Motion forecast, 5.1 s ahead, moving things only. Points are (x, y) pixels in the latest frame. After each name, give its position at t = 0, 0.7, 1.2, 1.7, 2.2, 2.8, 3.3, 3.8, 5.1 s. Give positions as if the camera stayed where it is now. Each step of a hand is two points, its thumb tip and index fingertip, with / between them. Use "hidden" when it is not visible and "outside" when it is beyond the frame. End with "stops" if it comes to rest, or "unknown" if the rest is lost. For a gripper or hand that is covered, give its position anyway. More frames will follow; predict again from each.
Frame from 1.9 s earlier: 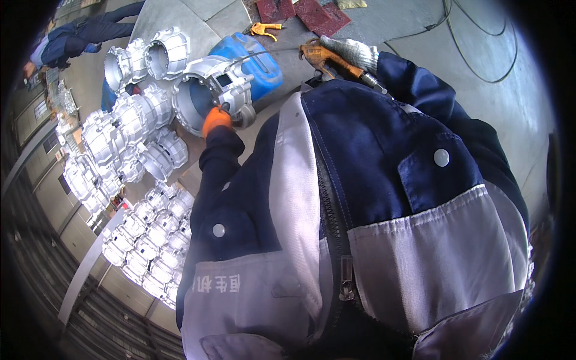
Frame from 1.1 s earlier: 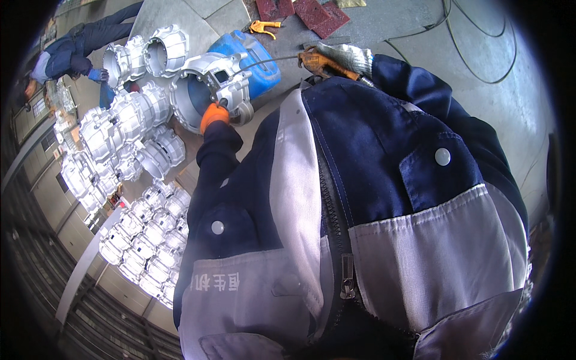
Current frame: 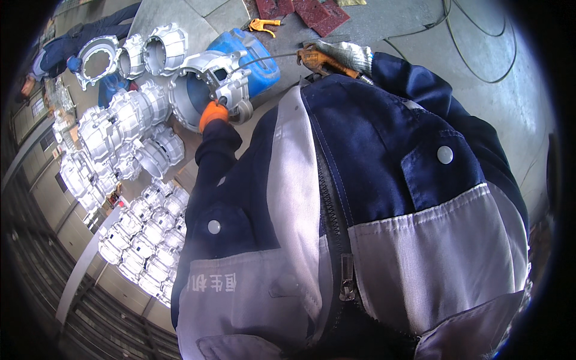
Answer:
silver cast metal housing: (210, 90) (209, 90) (210, 90) (209, 85) (210, 85) (213, 83) (213, 84) (208, 89) (192, 87)
orange air blow gun with long nozzle: (320, 62) (315, 56) (311, 52) (337, 55) (331, 62) (331, 54) (324, 58) (246, 47) (284, 50)
left hand: (221, 100)/(215, 102) (223, 101)/(218, 102) (224, 97)/(218, 101) (218, 103)/(208, 100) (219, 111)/(211, 109) (217, 77)/(210, 83) (229, 92)/(218, 96) (225, 126)/(216, 121) (189, 99)/(189, 93)
right hand: (314, 44)/(312, 59) (305, 32)/(296, 47) (305, 30)/(296, 45) (331, 45)/(324, 50) (321, 53)/(315, 54) (326, 33)/(319, 53) (316, 34)/(307, 52) (225, 34)/(252, 56) (278, 24)/(269, 45)

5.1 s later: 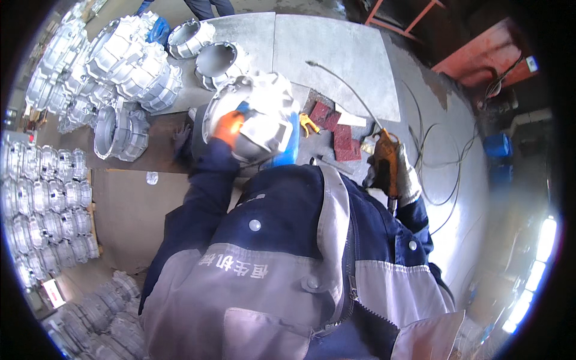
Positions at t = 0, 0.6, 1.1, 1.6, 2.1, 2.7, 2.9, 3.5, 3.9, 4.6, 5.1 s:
silver cast metal housing: (252, 115) (214, 121) (214, 118) (215, 126) (211, 121) (212, 120) (211, 121) (215, 120) stops
orange air blow gun with long nozzle: (388, 157) (330, 142) (330, 110) (345, 136) (336, 169) (331, 162) (305, 128) (298, 114) (296, 114) (303, 127) (307, 133)
left hand: (242, 121)/(241, 117) (175, 120)/(175, 117) (200, 97)/(187, 79) (193, 94)/(182, 82) (190, 83)/(181, 79) (176, 73)/(172, 87) (177, 74)/(169, 82) (199, 91)/(183, 90) (203, 89)/(189, 85) (187, 80)/(178, 81) (185, 91)/(178, 91)
right hand: (405, 147)/(375, 148) (343, 137)/(321, 142) (330, 99)/(316, 120) (353, 126)/(332, 133) (345, 177)/(331, 175) (347, 158)/(327, 165) (311, 129)/(301, 143) (296, 105)/(294, 127) (292, 108)/(292, 130) (299, 115)/(299, 134) (304, 122)/(304, 139)

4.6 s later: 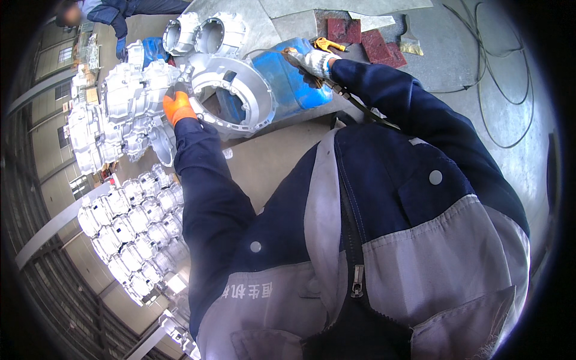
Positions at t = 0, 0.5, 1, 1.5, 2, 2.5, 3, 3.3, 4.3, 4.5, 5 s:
orange air blow gun with long nozzle: (301, 63) (310, 67) (328, 84) (341, 112) (352, 133) (319, 90) (315, 70) (327, 75) (342, 74) (341, 71) (339, 70)
left hand: (178, 87)/(175, 90) (185, 93)/(181, 95) (187, 89)/(181, 89) (189, 83)/(182, 85) (187, 77)/(182, 82) (175, 85)/(180, 92) (196, 94)/(177, 92) (201, 94)/(183, 90) (204, 96)/(189, 78) stops
right hand: (288, 54)/(302, 72) (299, 57)/(311, 74) (317, 74)/(328, 91) (333, 108)/(345, 124) (356, 132)/(362, 144) (315, 85)/(328, 107) (307, 73)/(296, 64) (315, 73)/(313, 79) (338, 50)/(329, 59) (337, 50)/(328, 58) (339, 50)/(331, 54)

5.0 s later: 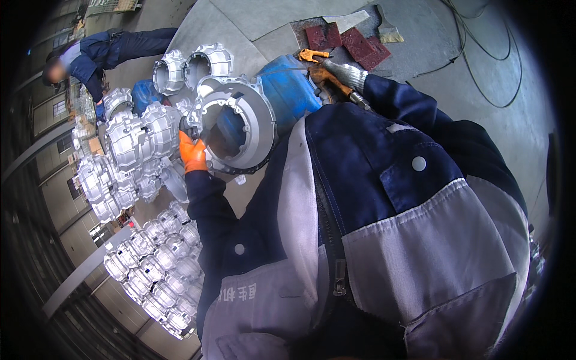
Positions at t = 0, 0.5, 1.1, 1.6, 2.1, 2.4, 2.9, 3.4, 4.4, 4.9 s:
orange air blow gun with long nozzle: (328, 79) (330, 78) (329, 78) (327, 77) (326, 78) (326, 77) (336, 92) (334, 94) (362, 97) (362, 101)
left hand: (207, 132)/(187, 118) (205, 133)/(186, 119) (206, 133)/(187, 119) (207, 134)/(187, 119) (207, 134)/(186, 118) (207, 135)/(186, 119) (197, 135)/(182, 122) (196, 135)/(182, 123) (198, 133)/(182, 131) (196, 133)/(182, 129)
right hand: (323, 60)/(317, 66) (323, 61)/(315, 68) (323, 60)/(315, 70) (319, 59)/(315, 64) (318, 58)/(310, 68) (318, 57)/(311, 67) (321, 75)/(317, 85) (318, 80)/(316, 90) (359, 89)/(359, 108) (358, 101)/(350, 98)

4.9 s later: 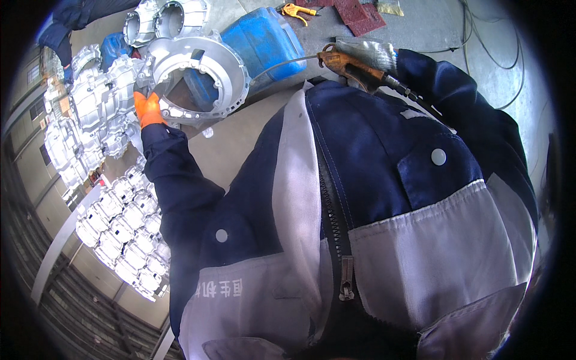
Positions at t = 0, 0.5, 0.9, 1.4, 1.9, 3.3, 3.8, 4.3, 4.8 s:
orange air blow gun with long nozzle: (346, 66) (341, 66) (340, 66) (328, 48) (284, 41) (336, 74) (336, 74) (335, 74) (333, 68)
left hand: (158, 87)/(144, 83) (159, 87)/(143, 84) (160, 87)/(143, 80) (148, 84)/(143, 81) (141, 85)/(144, 84) (155, 83)/(142, 76) stops
right hand: (342, 65)/(332, 61) (339, 69)/(329, 57) (336, 68)/(326, 54) (330, 32)/(310, 52) (282, 17)/(265, 45) (330, 58)/(318, 67) (328, 59)/(317, 65) (325, 58)/(315, 64) (325, 52)/(316, 58)

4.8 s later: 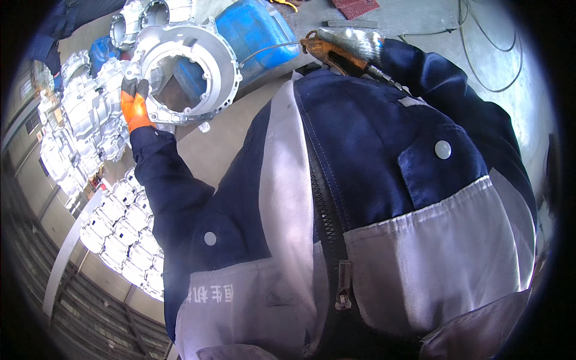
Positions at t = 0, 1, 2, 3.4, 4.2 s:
orange air blow gun with long nozzle: (328, 53) (318, 46) (319, 45) (319, 46) (312, 33)
right hand: (318, 37)/(309, 44) (305, 31)/(298, 37) (306, 32)/(300, 36) (308, 28)/(299, 38) (305, 18)/(299, 27)

